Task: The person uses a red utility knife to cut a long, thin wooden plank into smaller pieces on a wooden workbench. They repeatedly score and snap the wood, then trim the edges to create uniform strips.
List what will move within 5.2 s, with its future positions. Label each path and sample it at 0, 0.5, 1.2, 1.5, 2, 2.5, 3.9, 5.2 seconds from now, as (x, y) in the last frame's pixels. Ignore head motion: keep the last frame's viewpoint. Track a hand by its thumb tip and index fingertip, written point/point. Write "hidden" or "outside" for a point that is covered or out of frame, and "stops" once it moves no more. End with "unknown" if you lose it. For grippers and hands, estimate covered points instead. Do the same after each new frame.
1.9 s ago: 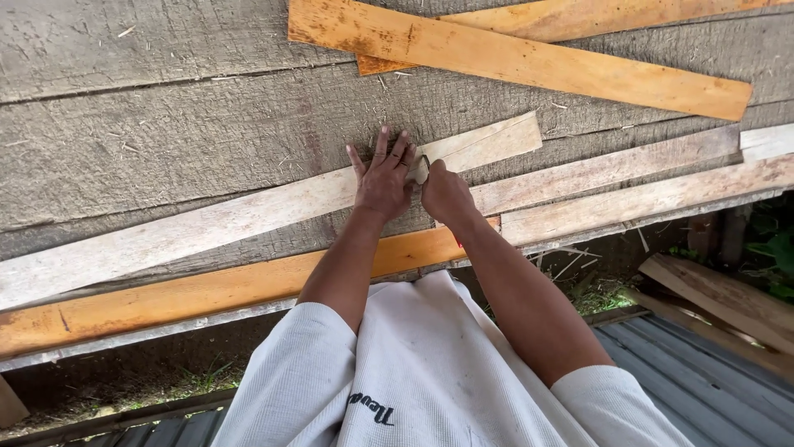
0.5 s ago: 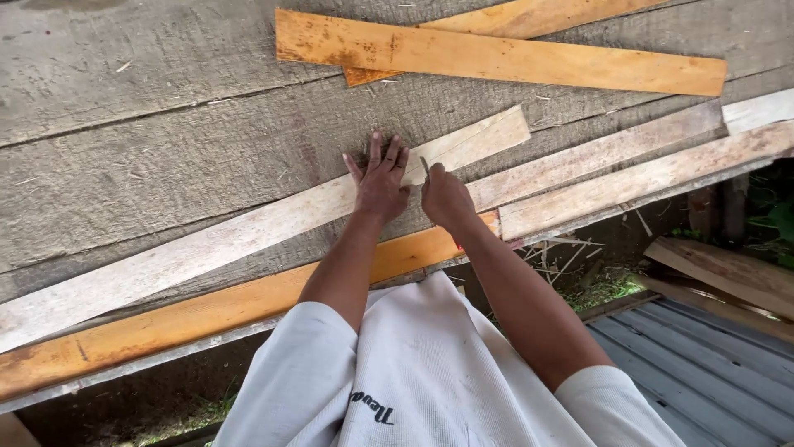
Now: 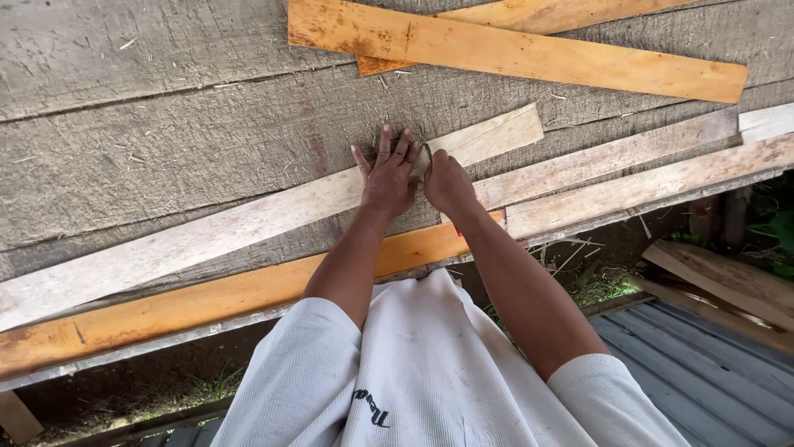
red utility knife: (443, 190) (445, 199) (448, 218) (448, 221) (447, 194) (445, 189) (456, 218) (458, 135)
long pale wooden plank: (267, 215) (268, 216) (271, 217) (267, 216) (283, 213) (280, 213) (301, 211) (297, 214)
left hand: (417, 182)/(418, 143) (417, 182)/(417, 143) (424, 182)/(417, 142) (424, 181)/(417, 143) (420, 181)/(417, 141) (420, 184)/(418, 145) (422, 184)/(423, 143) (424, 151)/(425, 147)
right hand: (429, 167)/(436, 170) (431, 180)/(437, 181) (437, 203)/(448, 188) (437, 209)/(443, 207) (435, 173)/(440, 174) (431, 173)/(436, 172) (442, 211)/(447, 213) (446, 149)/(446, 138)

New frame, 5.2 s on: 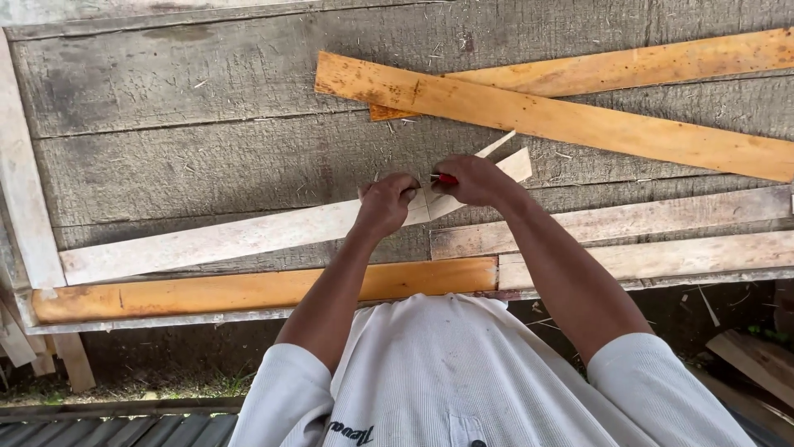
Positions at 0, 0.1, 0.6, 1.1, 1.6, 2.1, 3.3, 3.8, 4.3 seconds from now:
red utility knife: (445, 179) (445, 175) (431, 177) (440, 166) (444, 193) (441, 185) (428, 222) (432, 233) (447, 232)
long pale wooden plank: (292, 228) (292, 226) (285, 222) (262, 227) (256, 230) (235, 232) (248, 233) stops
narrow tapered wood sliver: (478, 155) (477, 153) (501, 172) (484, 145) (476, 147) stops
wide wedge-shaped wood piece: (490, 180) (489, 179) (495, 187) (480, 180) (494, 189) (511, 182) (500, 176) stops
left hand: (415, 189)/(418, 187) (414, 189)/(418, 186) (417, 184)/(415, 184) (413, 182)/(417, 179) (419, 207)/(412, 184) (417, 201)/(408, 186) (411, 225)/(414, 185) (408, 222)/(414, 185) (377, 232)/(373, 187)
right hand: (432, 190)/(436, 181) (435, 189)/(439, 181) (429, 185)/(439, 182) (438, 169)/(436, 152) (431, 204)/(443, 196) (436, 196)/(443, 187) (423, 210)/(427, 210) (423, 222)/(429, 225) (436, 220)/(437, 222)

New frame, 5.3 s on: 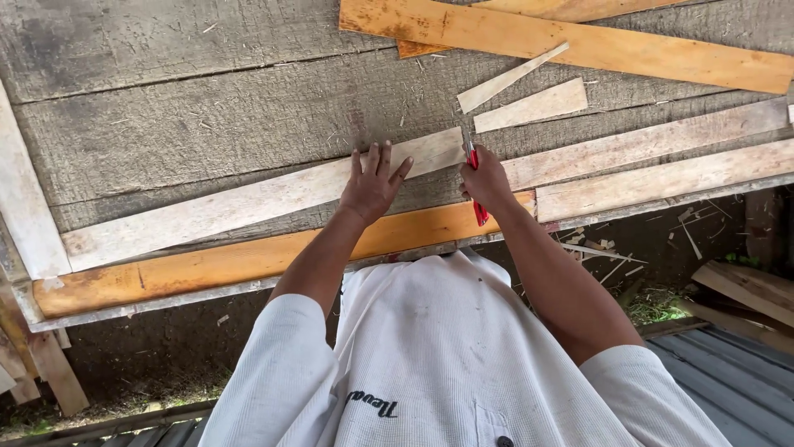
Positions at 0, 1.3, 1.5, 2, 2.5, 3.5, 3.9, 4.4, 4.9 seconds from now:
red utility knife: (475, 178) (477, 196) (462, 191) (446, 190) (465, 191) (649, 146) (649, 148) (651, 152) (654, 156)
long pale wooden plank: (268, 197) (278, 220) (278, 222) (276, 217) (270, 226) (297, 220) (301, 216) stops
pinkish mottled wooden plank: (628, 147) (628, 147) (628, 147) (628, 147) (628, 147) (635, 151) (636, 158) (647, 155) (652, 158)
left hand: (384, 191)/(409, 158) (389, 220)/(411, 193) (387, 211)/(384, 180) (303, 209)/(268, 186) (354, 215)/(326, 178) (481, 200)/(489, 168) (477, 202)/(486, 169) (489, 202)/(491, 169) (490, 202)/(494, 169)
right hand: (464, 167)/(464, 156) (468, 200)/(473, 180) (449, 194)/(453, 169) (430, 206)/(433, 171) (453, 195)/(459, 169) (642, 144)/(652, 124) (642, 147)/(655, 135) (638, 153)/(654, 137) (641, 157)/(659, 139)

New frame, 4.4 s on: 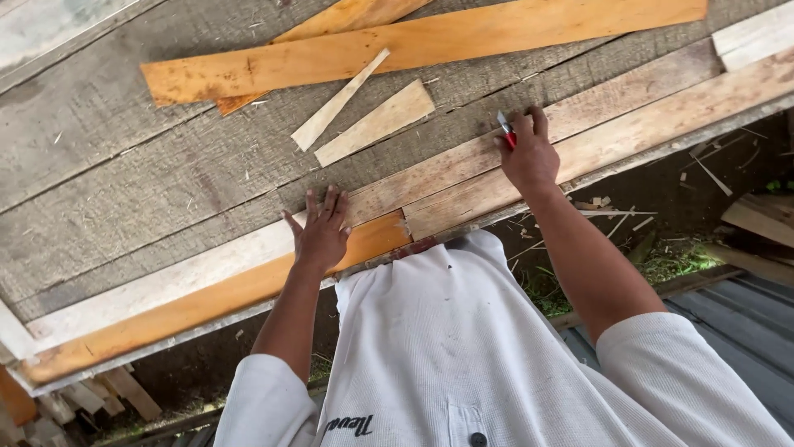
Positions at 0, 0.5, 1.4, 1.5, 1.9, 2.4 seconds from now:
red utility knife: (510, 139) (513, 143) (544, 142) (543, 141) (548, 138) (405, 204)
pinkish mottled wooden plank: (515, 139) (511, 146) (524, 138) (524, 138) (515, 142) (496, 149)
left hand: (349, 226)/(345, 193) (350, 226)/(346, 192) (418, 221)/(398, 175) (418, 221)/(398, 175) (373, 211)/(348, 177) (362, 223)/(353, 197)
right hand: (495, 143)/(510, 120) (499, 147)/(516, 122) (530, 144)/(561, 108) (530, 145)/(560, 108) (532, 146)/(565, 105) (399, 208)/(384, 171)

